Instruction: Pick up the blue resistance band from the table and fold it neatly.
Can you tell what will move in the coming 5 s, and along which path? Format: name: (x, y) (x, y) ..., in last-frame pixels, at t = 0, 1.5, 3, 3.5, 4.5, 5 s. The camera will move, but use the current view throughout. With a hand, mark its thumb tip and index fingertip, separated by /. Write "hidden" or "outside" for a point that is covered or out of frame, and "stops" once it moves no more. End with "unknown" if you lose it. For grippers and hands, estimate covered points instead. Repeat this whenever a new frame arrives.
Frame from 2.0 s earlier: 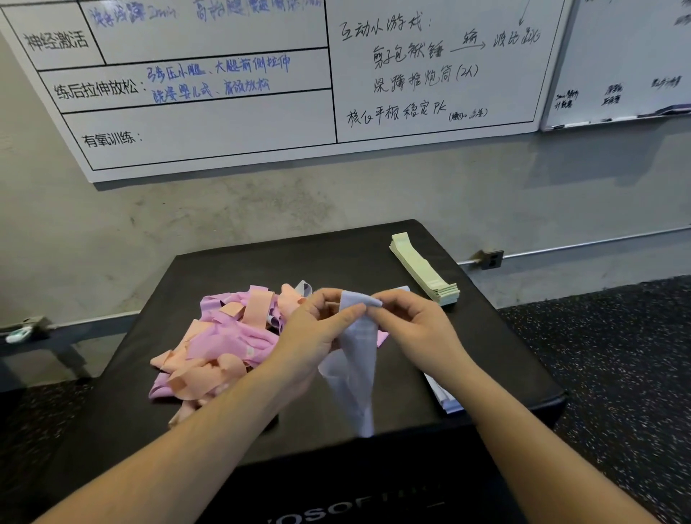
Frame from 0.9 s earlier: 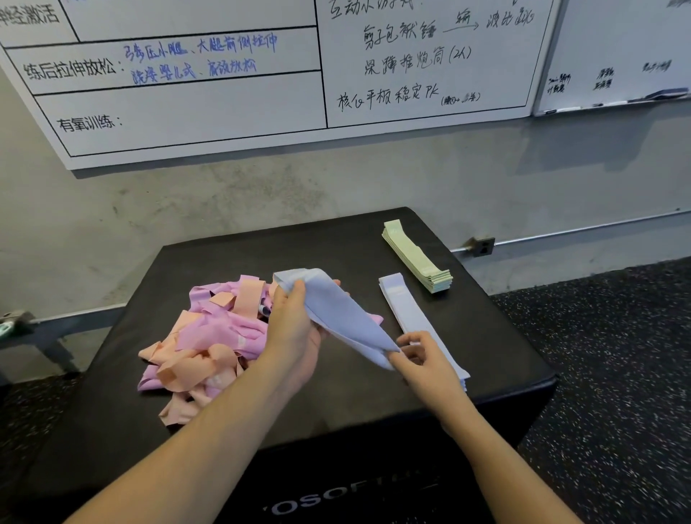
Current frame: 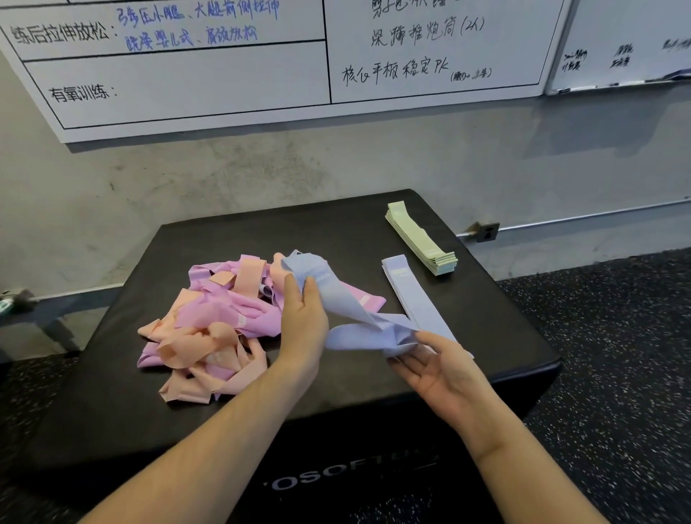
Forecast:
light blue resistance band: (351, 311) (369, 317) (424, 297) (426, 307) (393, 284) (393, 284)
light blue resistance band: (296, 258) (296, 258) (296, 258) (296, 258) (296, 258) (284, 273)
left hand: (305, 276)/(287, 258) (317, 279)/(309, 268) (390, 251)/(388, 250) (393, 258)/(386, 249) (262, 315)/(262, 303) (257, 317)/(255, 306)
right hand: (407, 337)/(399, 334) (427, 320)/(413, 322) (460, 348)/(450, 343) (451, 361)/(446, 355) (327, 317)/(312, 314) (272, 289)/(274, 286)

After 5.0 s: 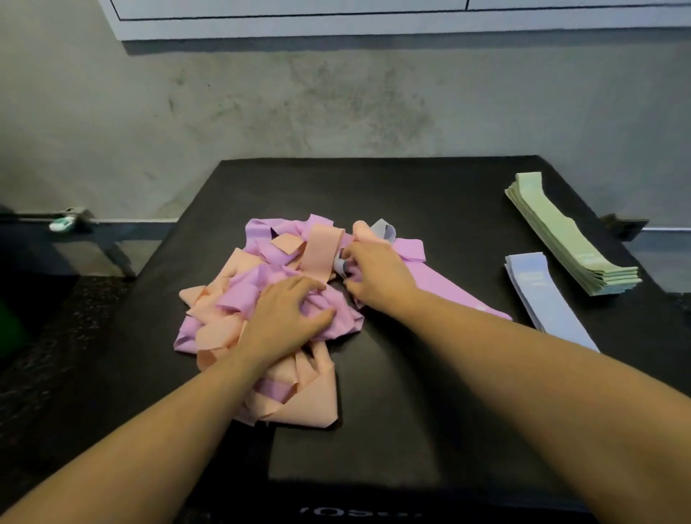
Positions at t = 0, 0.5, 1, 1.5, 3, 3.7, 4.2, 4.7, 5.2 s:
light blue resistance band: (362, 248) (376, 259) (409, 275) (451, 324) (657, 433) outside outside outside outside
purple resistance band: (377, 286) (387, 285) (412, 303) (398, 337) (410, 356) stops
peach resistance band: (365, 234) (399, 238) (401, 242) (406, 254) stops
left hand: (327, 309)/(324, 291) (329, 308)/(327, 274) (332, 315)/(332, 286) (403, 292)/(408, 288) outside outside outside outside outside
right hand: (350, 272)/(354, 270) (402, 258)/(398, 264) (430, 261)/(420, 258) (465, 260)/(463, 262) outside outside outside outside outside

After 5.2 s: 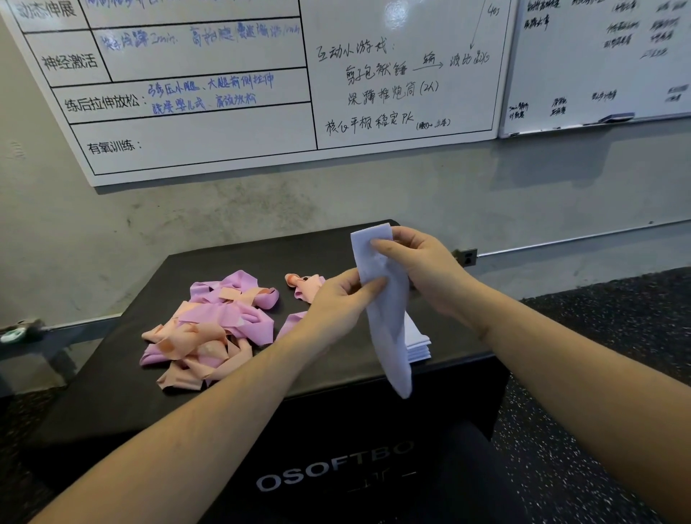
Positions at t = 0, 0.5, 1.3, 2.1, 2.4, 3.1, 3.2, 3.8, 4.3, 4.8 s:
light blue resistance band: (387, 308) (375, 295) (389, 280) (398, 300) (398, 306) (398, 306) (399, 306) (381, 300) (353, 314) (375, 338)
stack of light blue bands: (415, 339) (415, 339) (415, 339) (415, 339) (415, 339) (415, 339) (415, 339) (383, 301) (354, 308) (375, 332)
left hand: (380, 275)/(386, 272) (340, 249)/(352, 247) (352, 251)/(347, 247) (371, 270)/(370, 266) (370, 278)/(367, 267) (377, 280)/(373, 271) (377, 279)/(373, 270) (352, 267)/(358, 256) (304, 297)/(296, 277) (323, 337)/(337, 310)
right hand: (373, 240)/(368, 238) (385, 302)/(383, 312) (437, 340)/(413, 319) (416, 344)/(411, 342) (409, 335)/(409, 341) (408, 338)/(406, 338) (413, 338)/(407, 330) (411, 346)/(415, 339) (420, 333)/(401, 313) (442, 333)/(421, 313)

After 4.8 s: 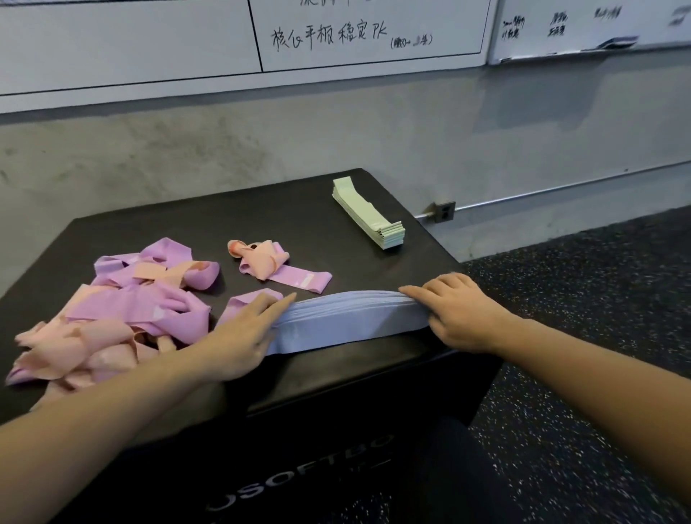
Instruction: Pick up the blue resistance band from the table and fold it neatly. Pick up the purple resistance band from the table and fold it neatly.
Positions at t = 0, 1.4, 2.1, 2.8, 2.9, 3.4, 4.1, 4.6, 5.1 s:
light blue resistance band: (345, 326) (346, 288) (337, 258) (332, 209) (333, 209) (336, 226) (334, 220) stops
stack of light blue bands: (345, 320) (344, 291) (336, 261) (330, 213) (331, 212) (336, 229) stops
purple resistance band: (297, 278) (297, 278) (297, 278) (297, 278) (297, 278) (297, 278) (297, 278) (279, 273) (291, 269)
peach resistance band: (257, 257) (257, 257) (257, 257) (257, 257) (257, 257) (257, 257) (245, 245) (235, 256) (222, 259)
left hand: (276, 326)/(294, 289) (270, 249)/(263, 233) (292, 200)/(296, 190) (314, 171)/(317, 164) (317, 171)/(319, 164) (318, 190)/(312, 188) (280, 250)/(285, 251) (251, 277)/(253, 272) (248, 280)/(250, 272)
right hand: (433, 315)/(404, 287) (430, 328)/(416, 325) (389, 320)/(378, 305) (360, 247)/(357, 237) (358, 243)/(356, 234) (352, 256)/(357, 250) (311, 266)/(302, 254) (299, 284)/(298, 283) (321, 267)/(321, 262)

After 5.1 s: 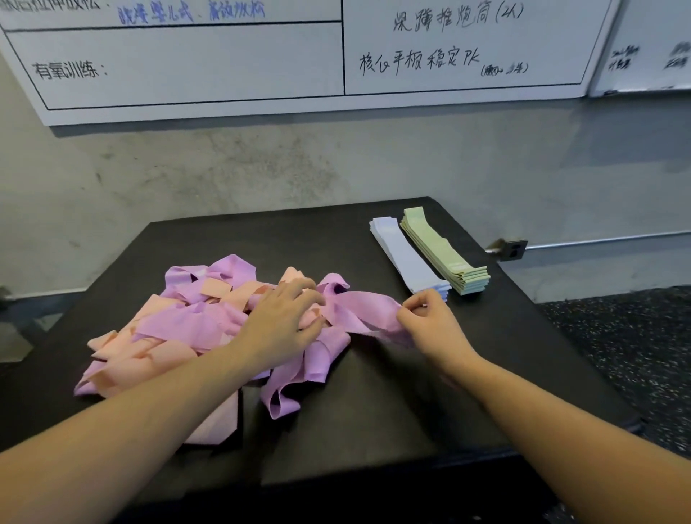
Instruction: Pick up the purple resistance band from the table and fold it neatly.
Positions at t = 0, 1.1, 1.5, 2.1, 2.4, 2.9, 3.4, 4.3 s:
purple resistance band: (365, 309) (487, 408) (565, 416) (533, 517) outside (542, 339) (434, 326) (396, 344)
left hand: (320, 317)/(321, 307) (481, 252)/(481, 258) (540, 258)/(509, 253) (569, 286)/(626, 260) (599, 204)/(622, 226) (501, 138)/(543, 145) (351, 181)/(360, 180) (356, 263)/(357, 259)
right hand: (401, 314)/(401, 307) (517, 295)/(515, 257) (587, 320)/(584, 240) (657, 199)/(677, 183) (623, 160)/(688, 145) (482, 348)/(473, 299) (504, 425)/(493, 357) (445, 442)/(434, 427)

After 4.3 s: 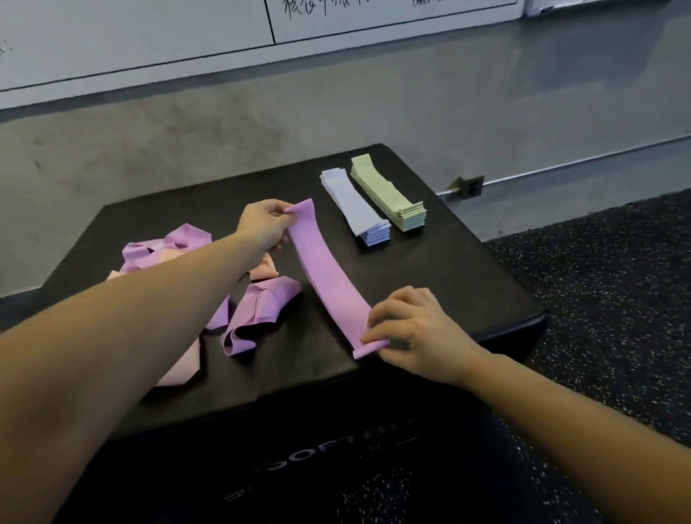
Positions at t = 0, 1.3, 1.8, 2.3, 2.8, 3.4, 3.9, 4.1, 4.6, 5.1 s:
purple resistance band: (259, 309) (259, 309) (259, 309) (253, 304) (270, 309) (260, 324) (332, 356) (392, 359) (395, 363) (398, 355)
left hand: (292, 214)/(293, 210) (274, 263)/(286, 262) (250, 311)/(259, 299) (251, 303)/(247, 282) (300, 272)/(276, 215) (294, 206)/(308, 211) (334, 243)/(357, 254) (331, 236)/(351, 243) (311, 254)/(334, 262) (306, 240)/(361, 290)
right hand: (372, 350)/(363, 340) (360, 310)/(350, 306) (282, 293)/(285, 277) (287, 291)/(274, 290) (282, 239)/(277, 227) (328, 202)/(325, 164) (369, 153)/(355, 148) (373, 154)/(363, 151) (416, 183)/(401, 192) (470, 145)/(475, 154)

